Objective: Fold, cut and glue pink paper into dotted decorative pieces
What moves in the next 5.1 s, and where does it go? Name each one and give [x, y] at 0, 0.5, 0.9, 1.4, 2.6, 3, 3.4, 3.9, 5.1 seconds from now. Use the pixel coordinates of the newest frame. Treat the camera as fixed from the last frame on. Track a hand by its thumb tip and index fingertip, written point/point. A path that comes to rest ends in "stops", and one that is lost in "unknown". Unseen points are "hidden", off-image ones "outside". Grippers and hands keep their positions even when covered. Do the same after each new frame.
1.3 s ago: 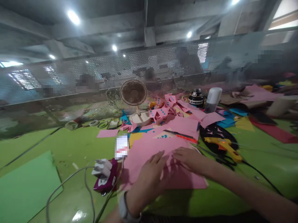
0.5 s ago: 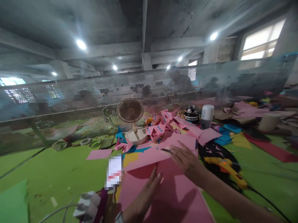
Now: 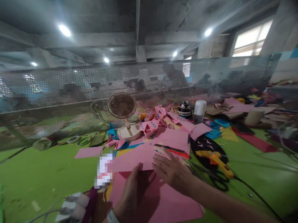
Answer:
pink paper sheet: [142, 158] [145, 155] [150, 168] [159, 181] [156, 165] [155, 209] [162, 205] [164, 207] [158, 184]
left hand: [146, 164]/[147, 165] [135, 163]/[140, 161] [143, 169]/[143, 178] [139, 163]/[140, 172] [140, 165]/[141, 171] [151, 192]/[152, 201] [152, 196]/[155, 203] [150, 195]/[156, 202] [125, 158]/[136, 158]
right hand: [160, 171]/[154, 166] [172, 160]/[166, 158] [174, 146]/[168, 154] [167, 160]/[165, 160] [181, 141]/[177, 133] [159, 189]/[157, 190] [164, 186]/[162, 190] [171, 168]/[167, 166] [166, 162]/[167, 160]

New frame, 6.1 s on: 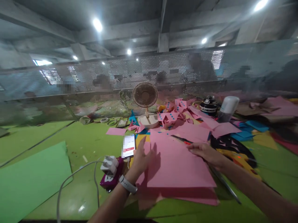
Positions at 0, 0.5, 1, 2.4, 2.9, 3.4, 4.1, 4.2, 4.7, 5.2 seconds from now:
pink paper sheet: [175, 162] [192, 182] [177, 179] [181, 157] [174, 156] [168, 156] [169, 160] [168, 160] [165, 169] [171, 144]
left hand: [154, 147]/[149, 139] [179, 153]/[180, 156] [175, 157]/[174, 161] [162, 147]/[160, 141] [157, 145]/[155, 139] [157, 148]/[156, 145] [161, 164]/[165, 161] [162, 166]/[166, 162] [158, 159]/[159, 157] unknown
right hand: [188, 150]/[185, 150] [190, 154]/[189, 157] [204, 159]/[208, 166] [195, 139]/[194, 140] [190, 140]/[187, 138] [186, 185]/[172, 153] [186, 163]/[183, 166] [188, 161]/[183, 161] [183, 147]/[180, 146] [185, 145]/[185, 143]

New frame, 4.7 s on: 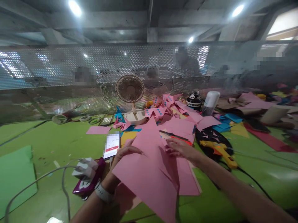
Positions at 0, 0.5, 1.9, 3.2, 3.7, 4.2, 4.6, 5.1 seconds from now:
pink paper sheet: [149, 168] [156, 140] [149, 151] [149, 153] [148, 151] [149, 153] [152, 156] [149, 157]
right hand: [168, 143]/[166, 143] [170, 141]/[171, 139] [168, 155]/[170, 156] [169, 151]/[169, 141] [170, 149]/[171, 141] [168, 175]/[161, 159] [170, 186]/[162, 160] unknown

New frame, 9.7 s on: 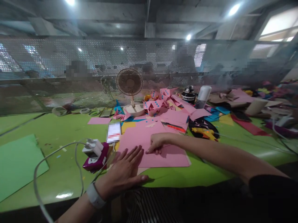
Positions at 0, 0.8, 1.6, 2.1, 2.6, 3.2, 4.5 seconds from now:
red utility knife: [175, 127] [175, 127] [175, 127] [175, 127] [170, 121] [176, 131] [177, 135]
right hand: [144, 155]/[153, 153] [191, 133]/[197, 136] [204, 143]/[205, 143] [183, 128]/[181, 126] [177, 125]/[173, 121] [183, 133]/[181, 128] [186, 141]/[183, 135]

